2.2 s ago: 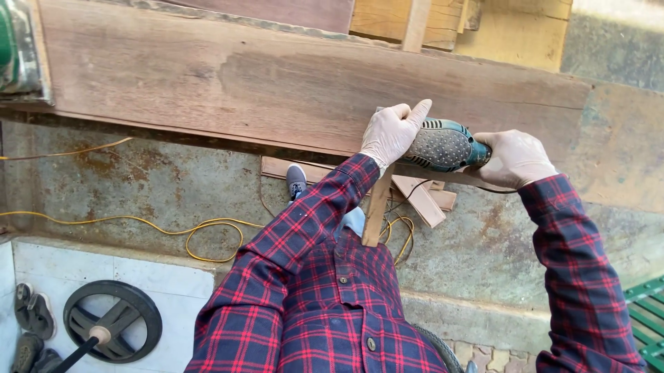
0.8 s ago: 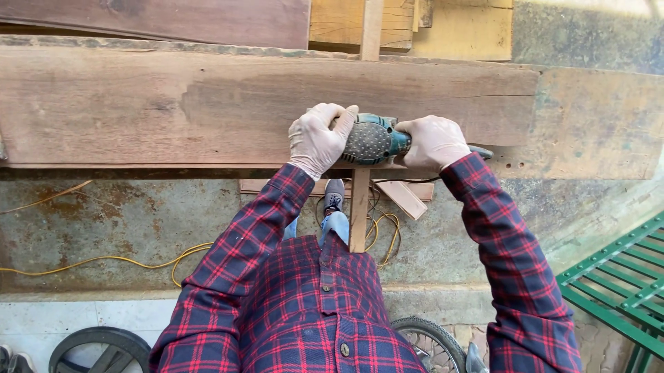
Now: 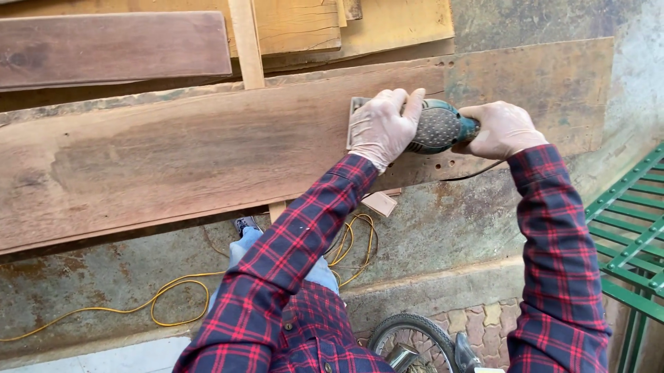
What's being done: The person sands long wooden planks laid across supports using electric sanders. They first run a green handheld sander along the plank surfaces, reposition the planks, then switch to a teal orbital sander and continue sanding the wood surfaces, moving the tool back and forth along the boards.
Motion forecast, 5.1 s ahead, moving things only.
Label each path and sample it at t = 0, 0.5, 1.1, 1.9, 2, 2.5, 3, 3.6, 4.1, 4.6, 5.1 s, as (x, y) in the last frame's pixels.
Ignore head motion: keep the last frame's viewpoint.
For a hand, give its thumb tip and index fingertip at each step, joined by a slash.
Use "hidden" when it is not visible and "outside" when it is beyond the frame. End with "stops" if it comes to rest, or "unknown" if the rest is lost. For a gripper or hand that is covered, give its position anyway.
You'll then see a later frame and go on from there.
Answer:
teal orbital sander: (432, 127) (483, 121) (482, 89) (411, 89) (396, 89) (295, 106) (177, 128) (156, 127) (302, 95) (430, 89) (497, 93)
left hand: (420, 92)/(404, 110) (491, 75)/(468, 94) (497, 32)/(480, 42) (407, 34)/(393, 46) (391, 33)/(381, 45) (271, 46)/(271, 73) (124, 77)/(146, 102) (101, 74)/(129, 98) (275, 28)/(276, 54) (426, 17)/(413, 50) (516, 25)/(491, 51)
right hand: (452, 150)/(453, 123) (492, 157)/(503, 136) (489, 128)/(501, 117) (427, 131)/(437, 113) (415, 131)/(425, 113) (319, 142)/(332, 121) (230, 153)/(230, 140) (217, 151)/(216, 143) (325, 127)/(341, 114) (441, 130)/(451, 113) (494, 138)/(507, 127)

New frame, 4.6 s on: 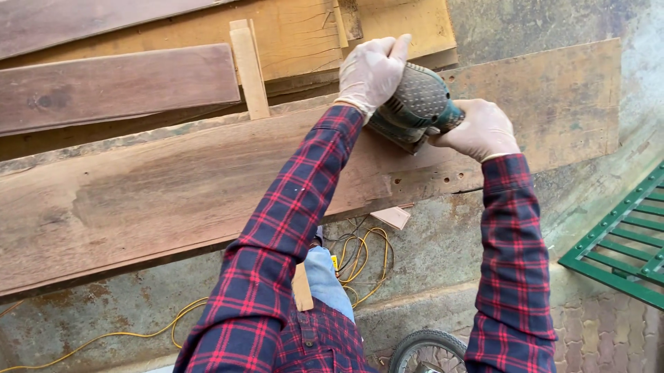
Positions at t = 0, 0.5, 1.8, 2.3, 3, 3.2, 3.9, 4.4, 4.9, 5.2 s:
teal orbital sander: (417, 102) (485, 101) (290, 133) (160, 164) (77, 192) (107, 180) (271, 134) (395, 124) (473, 126) (462, 134)
left hand: (405, 33)/(397, 65) (496, 33)/(476, 60) (259, 80)/(266, 101) (103, 120)/(129, 134) (11, 154)/(44, 165) (45, 137)/(76, 152) (235, 76)/(244, 96) (381, 59)/(375, 82) (475, 67)/(462, 79) (459, 78)/(449, 89)
right hand: (431, 140)/(441, 123) (486, 145)/(499, 133) (317, 167)/(324, 146) (201, 189)/(198, 160) (127, 207)/(127, 192) (148, 200)/(150, 184) (290, 167)/(303, 144) (405, 163)/(417, 143) (473, 166)/(487, 151) (467, 173)/(479, 156)

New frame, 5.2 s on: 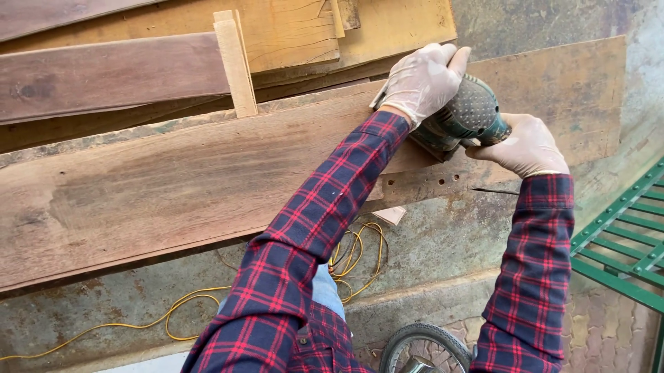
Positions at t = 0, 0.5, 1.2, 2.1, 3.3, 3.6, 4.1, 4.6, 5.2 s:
teal orbital sander: (465, 111) (369, 136) (197, 176) (264, 165) (450, 141) (406, 163) (316, 205) (222, 224) (317, 189)
left hand: (465, 50)/(453, 62) (349, 83)/(347, 95) (147, 137)/(165, 149) (226, 127)/(233, 135) (441, 101)/(427, 111) (385, 130)/(378, 135) (283, 181)/(285, 182) (176, 205)/(186, 203) (285, 165)/(290, 158)
right hand: (468, 151)/(481, 135) (383, 172)/(393, 150) (233, 200)/(237, 174) (300, 186)/(298, 163) (466, 174)/(474, 146) (429, 191)/(436, 159) (342, 230)/(349, 194) (260, 236)/(262, 212) (331, 212)/(343, 182)

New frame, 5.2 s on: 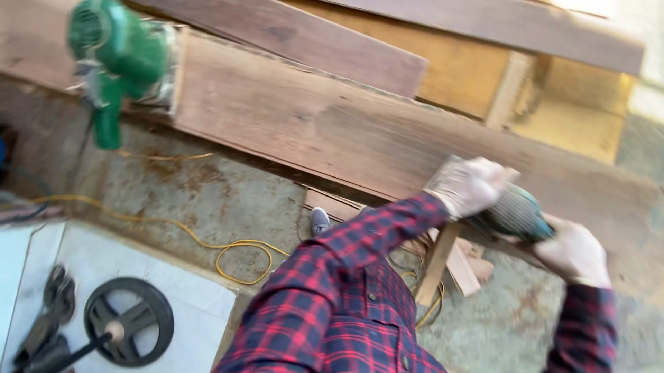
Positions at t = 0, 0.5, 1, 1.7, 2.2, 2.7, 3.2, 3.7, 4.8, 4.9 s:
teal orbital sander: (510, 214) (502, 189) (504, 182) (322, 121) (286, 97) (412, 123) (485, 141) (545, 180) (387, 135) (367, 132)
left hand: (509, 181)/(506, 178) (585, 195)/(572, 194) (494, 135)/(484, 151) (298, 65)/(302, 93) (260, 43)/(268, 70) (396, 63)/(395, 86) (484, 77)/(475, 93) (546, 125)/(534, 138) (360, 83)/(366, 97) (336, 81)/(345, 99)

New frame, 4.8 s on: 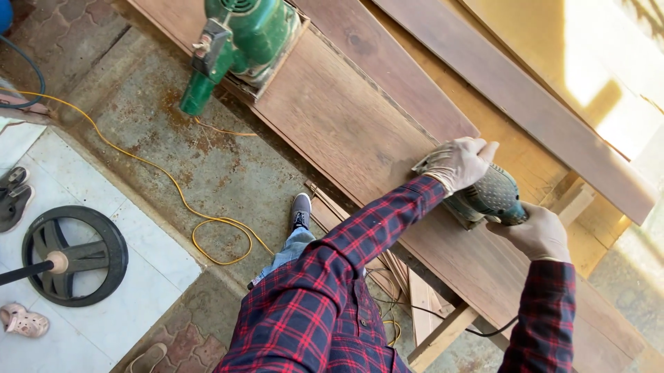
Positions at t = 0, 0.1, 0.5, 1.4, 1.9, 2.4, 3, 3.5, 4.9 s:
teal orbital sander: (488, 194) (472, 184) (416, 141) (420, 168) (493, 248) (568, 312) (525, 304) (430, 217) (351, 165)
left hand: (495, 142)/(484, 152) (475, 130)/(466, 146) (410, 84)/(404, 106) (415, 114)/(407, 134) (506, 212)/(480, 213) (591, 290)/(564, 275) (537, 279)/(519, 269) (430, 175)/(422, 175) (344, 121)/(345, 132)
right hand: (489, 227)/(502, 210) (472, 215)/(486, 198) (422, 177)/(433, 156) (429, 208)/(440, 189) (491, 281)/(504, 264) (557, 341)/(571, 327) (519, 330)/(534, 319) (432, 251)/(448, 232) (383, 200)/(383, 190)

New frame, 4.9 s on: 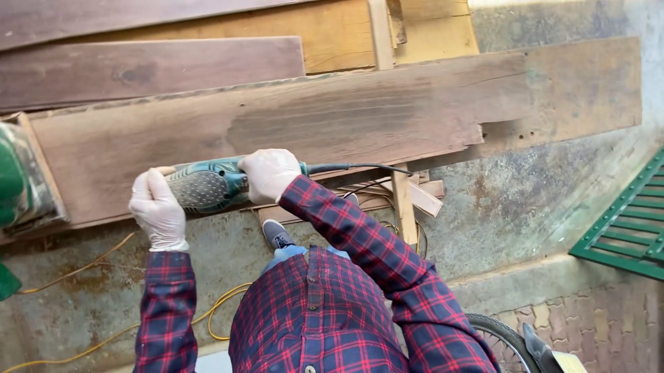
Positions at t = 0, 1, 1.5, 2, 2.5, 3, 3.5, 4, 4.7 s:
teal orbital sander: (202, 189) (459, 112) (521, 83) (521, 67) (498, 63) (487, 65) (447, 70) (428, 68) (367, 71)
left hand: (151, 167)/(169, 170) (446, 77)/(441, 85) (521, 44)/(509, 50) (523, 28)/(509, 37) (492, 18)/(480, 34) (475, 18)/(467, 35) (432, 21)/(426, 40) (407, 19)/(401, 41) (332, 29)/(334, 48)
right hand: (256, 185)/(249, 177) (481, 130)/(474, 119) (526, 112)/(528, 98) (531, 96)/(532, 78) (513, 93)/(511, 74) (497, 96)/(499, 77) (464, 97)/(464, 77) (445, 94)/(444, 74) (393, 92)/(391, 71)

